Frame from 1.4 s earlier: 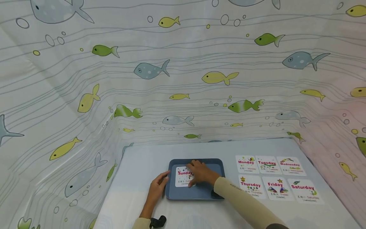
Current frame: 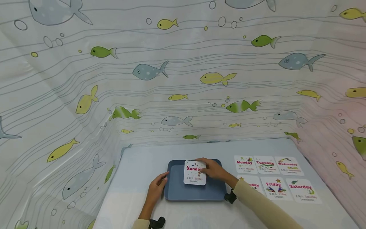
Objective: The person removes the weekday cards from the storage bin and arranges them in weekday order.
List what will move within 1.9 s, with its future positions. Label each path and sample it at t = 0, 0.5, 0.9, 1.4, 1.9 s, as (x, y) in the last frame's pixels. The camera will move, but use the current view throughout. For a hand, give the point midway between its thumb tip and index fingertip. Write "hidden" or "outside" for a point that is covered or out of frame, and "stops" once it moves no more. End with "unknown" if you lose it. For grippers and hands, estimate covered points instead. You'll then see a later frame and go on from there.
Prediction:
white Sunday card: (195, 172) (207, 177) (218, 180) (236, 186) (252, 200)
right hand: (194, 166) (206, 171) (217, 173) (235, 179) (250, 191)

